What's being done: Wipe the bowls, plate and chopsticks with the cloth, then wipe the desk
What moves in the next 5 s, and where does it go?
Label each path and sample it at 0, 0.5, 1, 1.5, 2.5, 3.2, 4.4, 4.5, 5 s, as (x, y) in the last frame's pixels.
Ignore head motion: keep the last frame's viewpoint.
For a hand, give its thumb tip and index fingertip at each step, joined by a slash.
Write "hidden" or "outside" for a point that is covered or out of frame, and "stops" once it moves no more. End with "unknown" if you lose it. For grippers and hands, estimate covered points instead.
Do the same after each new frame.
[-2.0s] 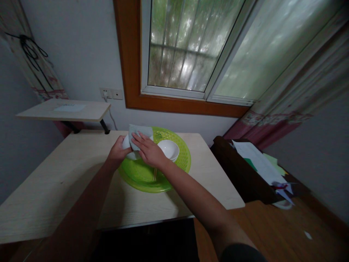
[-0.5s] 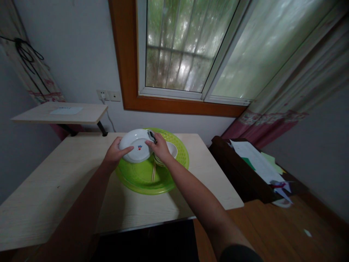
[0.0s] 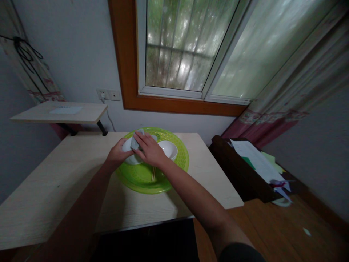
white plate with flower motif: (135, 151) (134, 145) (133, 149) (131, 142) (133, 143) (134, 144) (128, 140) (130, 140) (135, 144)
light grey cloth: (139, 140) (148, 139) (138, 138) (145, 138) (149, 135) (146, 137) (144, 136) (146, 135) (152, 135)
left hand: (136, 152)/(132, 143) (134, 147)/(126, 141) (135, 150)/(129, 143) (129, 144)/(121, 140) (132, 148)/(124, 143) (133, 149)/(125, 144) (126, 142)/(117, 139) (128, 143)/(119, 139) (133, 147)/(125, 142)
right hand: (134, 152)/(132, 136) (149, 137)/(145, 133) (133, 153)/(127, 141) (146, 139)/(144, 133) (149, 137)/(148, 129) (147, 137)/(144, 130) (145, 139)/(144, 131) (145, 138)/(145, 131) (148, 137)/(150, 130)

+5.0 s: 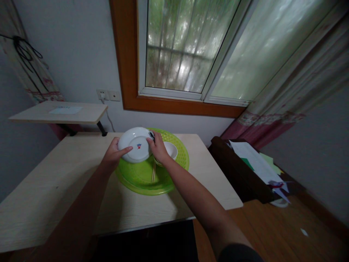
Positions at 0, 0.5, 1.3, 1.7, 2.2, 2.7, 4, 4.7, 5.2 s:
light grey cloth: (152, 136) (150, 137) (144, 140) (140, 138) (144, 139) (139, 138) (145, 145) (139, 136) (144, 138)
left hand: (133, 147)/(125, 142) (136, 147)/(130, 142) (137, 151)/(135, 141) (136, 150)/(133, 143) (135, 148)/(130, 142) (136, 150)/(131, 143) (136, 151)/(132, 142) (132, 147)/(126, 141) (132, 146)/(126, 141)
right hand: (148, 138)/(150, 130) (147, 140)/(148, 131) (142, 145)/(140, 135) (138, 151)/(131, 146) (143, 142)/(142, 135) (137, 147)/(133, 135) (148, 138)/(145, 133) (138, 145)/(137, 132) (143, 142)/(144, 129)

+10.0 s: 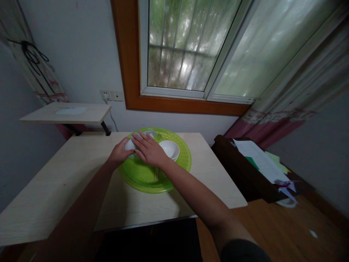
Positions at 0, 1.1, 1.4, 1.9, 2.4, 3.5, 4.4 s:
light grey cloth: (142, 138) (152, 136) (151, 136) (143, 138) (151, 137) (140, 136) (141, 137)
left hand: (138, 149)/(133, 145) (135, 145)/(130, 138) (135, 146)/(130, 139) (138, 151)/(132, 144) (136, 147)/(129, 141) (137, 148)/(130, 143) (138, 150)/(132, 145)
right hand: (136, 151)/(130, 139) (148, 139)/(149, 130) (148, 140)/(148, 130) (138, 149)/(132, 138) (150, 139)/(148, 130) (138, 149)/(132, 137) (141, 147)/(135, 136)

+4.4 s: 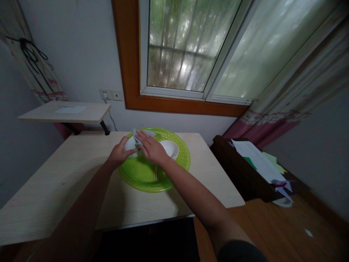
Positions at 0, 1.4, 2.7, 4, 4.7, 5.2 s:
light grey cloth: (140, 137) (139, 140) (149, 138) (144, 137) (141, 139) (149, 135)
right hand: (140, 146)/(134, 136) (139, 149)/(132, 138) (148, 140)/(147, 132) (145, 143)/(142, 132) (142, 147)/(136, 136) (149, 138)/(147, 129)

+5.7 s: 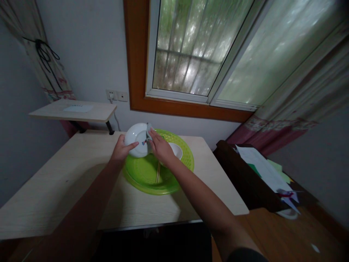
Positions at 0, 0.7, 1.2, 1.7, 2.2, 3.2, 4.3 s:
white plate with flower motif: (139, 140) (144, 143) (144, 146) stops
light grey cloth: (149, 134) (162, 136) (159, 137) (144, 135) (157, 135) (153, 136) (150, 137)
left hand: (138, 142)/(131, 137) (141, 145)/(135, 137) (141, 147)/(135, 139) (142, 149)/(135, 141) (144, 149)/(136, 141) stops
right hand: (150, 142)/(146, 132) (156, 138)/(156, 136) (156, 139)/(155, 131) (141, 148)/(134, 136) (155, 137)/(153, 130) (151, 138)/(149, 130) (147, 145)/(144, 133)

